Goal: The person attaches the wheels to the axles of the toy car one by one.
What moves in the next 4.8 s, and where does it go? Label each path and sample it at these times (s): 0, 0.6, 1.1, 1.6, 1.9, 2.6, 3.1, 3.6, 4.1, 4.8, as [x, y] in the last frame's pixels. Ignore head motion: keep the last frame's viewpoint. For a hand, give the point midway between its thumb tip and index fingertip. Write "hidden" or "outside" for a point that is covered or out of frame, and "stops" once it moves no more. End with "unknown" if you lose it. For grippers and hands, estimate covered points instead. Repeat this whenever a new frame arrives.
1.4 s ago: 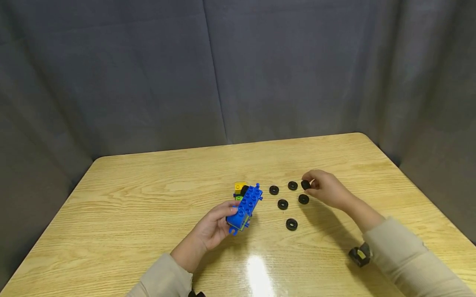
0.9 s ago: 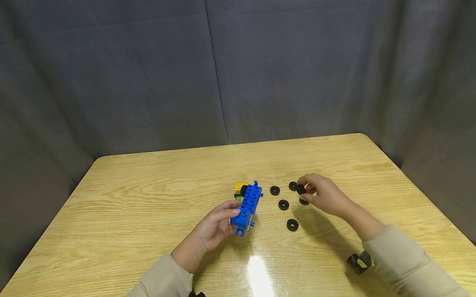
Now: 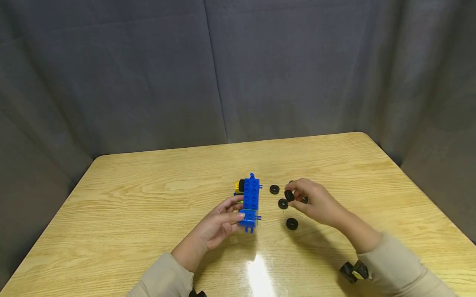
black toy wheel: [289, 196] [281, 202] [274, 208] [270, 210] stops
right hand: [285, 195] [278, 201] [271, 206] [267, 208] stops

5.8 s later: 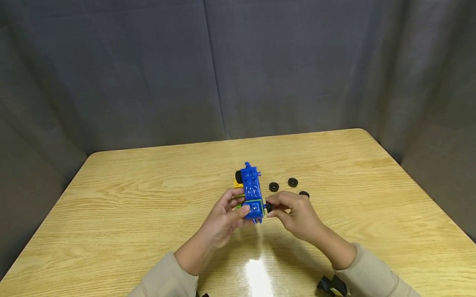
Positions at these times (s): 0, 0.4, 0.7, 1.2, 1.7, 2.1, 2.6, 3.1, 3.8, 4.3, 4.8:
blue toy truck: [252, 194] [252, 193] [254, 194] [255, 194] [253, 193] [250, 194] [247, 195] stops
black toy wheel: [269, 207] [269, 206] [267, 207] [268, 207] [266, 205] [263, 208] [259, 210] [256, 210] [254, 213] stops
left hand: [250, 197] [250, 197] [251, 198] [252, 197] [250, 195] [247, 195] [244, 196] [241, 196] stops
right hand: [265, 205] [266, 204] [265, 205] [266, 206] [263, 204] [265, 205] [276, 203] [290, 196] [303, 191] stops

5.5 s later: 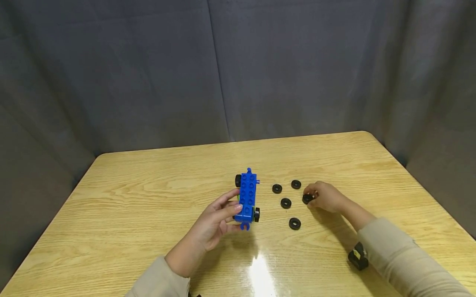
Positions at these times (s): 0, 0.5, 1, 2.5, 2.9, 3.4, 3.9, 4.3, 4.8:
blue toy truck: [247, 199] [249, 199] [251, 199] [253, 202] [255, 204] [256, 205] [257, 206] stops
black toy wheel: [257, 214] [259, 214] [260, 216] [262, 220] [262, 222] [263, 223] [266, 224] stops
black toy wheel: [308, 198] [310, 198] [306, 195] [280, 195] [276, 194] stops
left hand: [242, 195] [244, 194] [245, 194] [247, 196] [248, 198] [250, 199] [252, 200] [254, 204] [254, 204]
right hand: [303, 197] [305, 195] [301, 192] [278, 194] [274, 192] stops

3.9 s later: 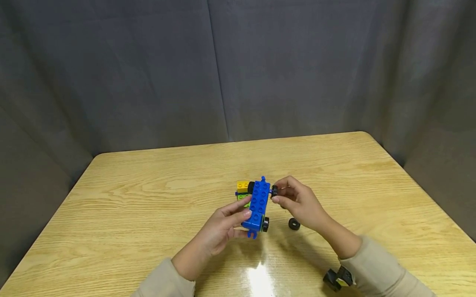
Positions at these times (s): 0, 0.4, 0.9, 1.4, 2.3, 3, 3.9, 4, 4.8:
blue toy truck: [257, 206] [258, 209] [257, 209] [259, 211] [259, 211] [258, 208] [255, 215] stops
black toy wheel: [266, 224] [266, 228] [266, 227] [268, 229] [268, 229] [263, 226] [256, 234] [255, 234] [248, 236]
black toy wheel: [274, 192] [275, 195] [274, 194] [274, 196] [273, 195] [274, 193] [276, 205] [275, 208] [273, 217]
left hand: [252, 201] [254, 204] [254, 205] [255, 206] [255, 205] [253, 201] [252, 207] [251, 208] [244, 210]
right hand: [272, 191] [272, 192] [272, 191] [272, 194] [270, 193] [272, 193] [267, 195] [268, 195] [271, 200]

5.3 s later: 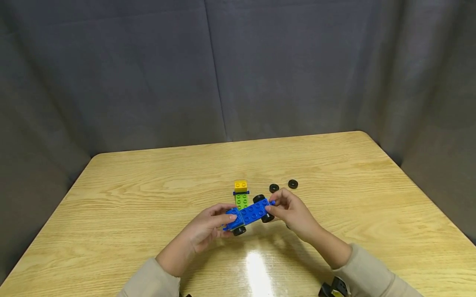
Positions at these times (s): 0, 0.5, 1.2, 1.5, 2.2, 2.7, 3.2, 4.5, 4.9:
blue toy truck: [248, 215] [240, 214] [230, 213] [228, 212] [218, 208] [211, 212] [204, 217] [202, 220] [202, 221]
black toy wheel: [239, 231] [225, 224] [214, 217] [210, 215] [202, 209] [197, 210] [190, 212] stops
black toy wheel: [268, 218] [254, 224] [238, 225] [234, 224] [221, 222] [211, 226] [203, 231] [197, 235] [197, 235]
left hand: [237, 207] [226, 201] [220, 196] [219, 195] [212, 190] [208, 192] [205, 196] stops
right hand: [266, 202] [262, 211] [252, 211] [247, 210] [234, 209] [225, 215] [218, 221] [214, 226] [214, 224]

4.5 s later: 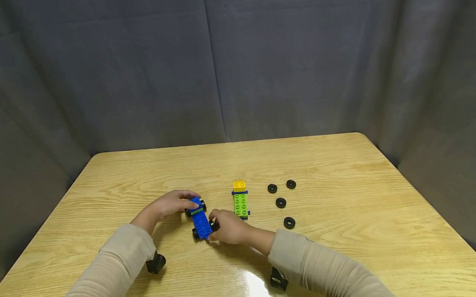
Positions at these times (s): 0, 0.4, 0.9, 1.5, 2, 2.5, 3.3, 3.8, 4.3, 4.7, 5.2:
left hand: [203, 197] [203, 196] [201, 191] [210, 186] [222, 186] [232, 190] [236, 196] [239, 197] [240, 195] [241, 202] [239, 201]
right hand: [212, 225] [212, 223] [221, 214] [241, 204] [257, 198] [274, 190] [286, 184] stops

